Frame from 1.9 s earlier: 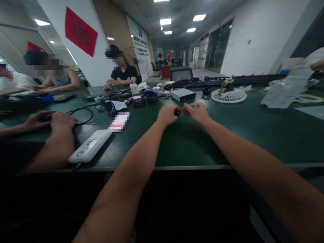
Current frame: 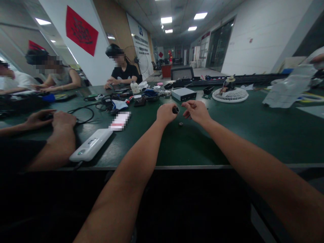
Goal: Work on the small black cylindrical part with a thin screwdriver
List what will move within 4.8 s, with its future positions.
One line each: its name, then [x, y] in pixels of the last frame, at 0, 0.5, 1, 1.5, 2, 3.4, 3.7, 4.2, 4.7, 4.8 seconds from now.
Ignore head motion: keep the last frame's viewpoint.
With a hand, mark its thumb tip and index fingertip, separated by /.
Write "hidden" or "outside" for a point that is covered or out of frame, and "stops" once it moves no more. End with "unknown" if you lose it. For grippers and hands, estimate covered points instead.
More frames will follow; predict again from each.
small round end cap: [181, 124] [183, 119] [183, 113] [183, 114] [177, 111] [180, 114] stops
left hand: [177, 113]/[177, 110] [176, 114]/[177, 110] [183, 117]/[183, 112] [183, 118]/[184, 112] [177, 114]/[177, 109] [180, 117]/[181, 112] stops
right hand: [181, 103]/[181, 110] [183, 120]/[184, 116] [185, 113]/[188, 110] [184, 115]/[188, 111] [188, 97]/[186, 105] [184, 104]/[184, 111] stops

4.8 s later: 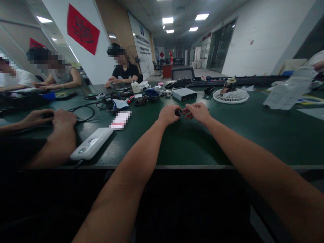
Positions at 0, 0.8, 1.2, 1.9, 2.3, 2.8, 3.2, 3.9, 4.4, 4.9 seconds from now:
thin screwdriver: [190, 109] [193, 110] [190, 113] [194, 105] [193, 103] [193, 107] [193, 110] [194, 103] [191, 108] [191, 108]
small round end cap: [180, 113] [186, 120] [185, 120] [186, 109] [184, 112] [185, 113] [184, 114] [180, 111] stops
right hand: [184, 105]/[184, 111] [187, 100]/[185, 106] [185, 121]/[185, 117] [188, 111]/[191, 106] [185, 113]/[190, 107] [185, 114]/[189, 110] [184, 115]/[189, 112] [190, 96]/[187, 106] [187, 101]/[185, 108] [186, 102]/[186, 110]

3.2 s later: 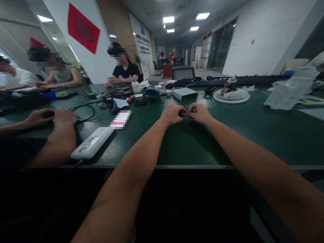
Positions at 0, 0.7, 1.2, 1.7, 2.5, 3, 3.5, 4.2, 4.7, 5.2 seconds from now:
right hand: [184, 115]/[189, 112] [191, 96]/[187, 105] [187, 100]/[186, 108] [186, 101]/[186, 109] [184, 105]/[183, 108] [184, 104]/[184, 108] [185, 104]/[184, 108] [184, 102]/[185, 109] [184, 102]/[184, 110] [183, 104]/[184, 111]

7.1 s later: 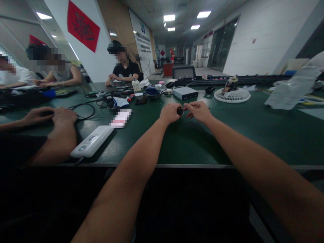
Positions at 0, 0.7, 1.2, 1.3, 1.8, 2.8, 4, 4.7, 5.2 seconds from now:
black cylindrical part: [180, 111] [179, 110] [180, 111] [179, 110] [180, 110] [177, 108] [169, 103] [175, 108] [179, 110]
small round end cap: [182, 111] [181, 111] [181, 112] [181, 111] [181, 111] [190, 121] [191, 112] [190, 111] [183, 110]
left hand: [181, 115]/[182, 110] [181, 115]/[182, 110] [181, 115]/[182, 110] [181, 115]/[182, 110] [181, 115]/[182, 111] [179, 111]/[179, 107] [173, 101]/[170, 99] [176, 112]/[176, 106] [176, 113]/[181, 109]
right hand: [183, 104]/[183, 110] [183, 104]/[184, 110] [183, 103]/[184, 110] [183, 104]/[184, 110] [184, 103]/[184, 110] [188, 104]/[190, 109] [191, 113]/[190, 111] [193, 114]/[190, 110] [186, 112]/[188, 107]

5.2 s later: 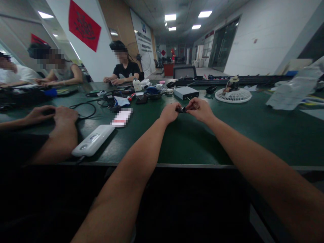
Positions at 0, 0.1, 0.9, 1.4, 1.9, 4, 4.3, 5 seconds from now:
left hand: [177, 113]/[182, 109] [178, 113]/[183, 108] [181, 113]/[187, 108] [179, 113]/[186, 109] [186, 115]/[183, 111] stops

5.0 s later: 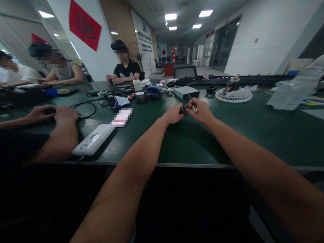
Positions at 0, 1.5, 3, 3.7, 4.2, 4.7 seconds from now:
right hand: [187, 111]/[190, 108] [192, 94]/[188, 108] [193, 94]/[188, 106] [192, 94]/[189, 108] [189, 96]/[188, 109] [190, 97]/[189, 108]

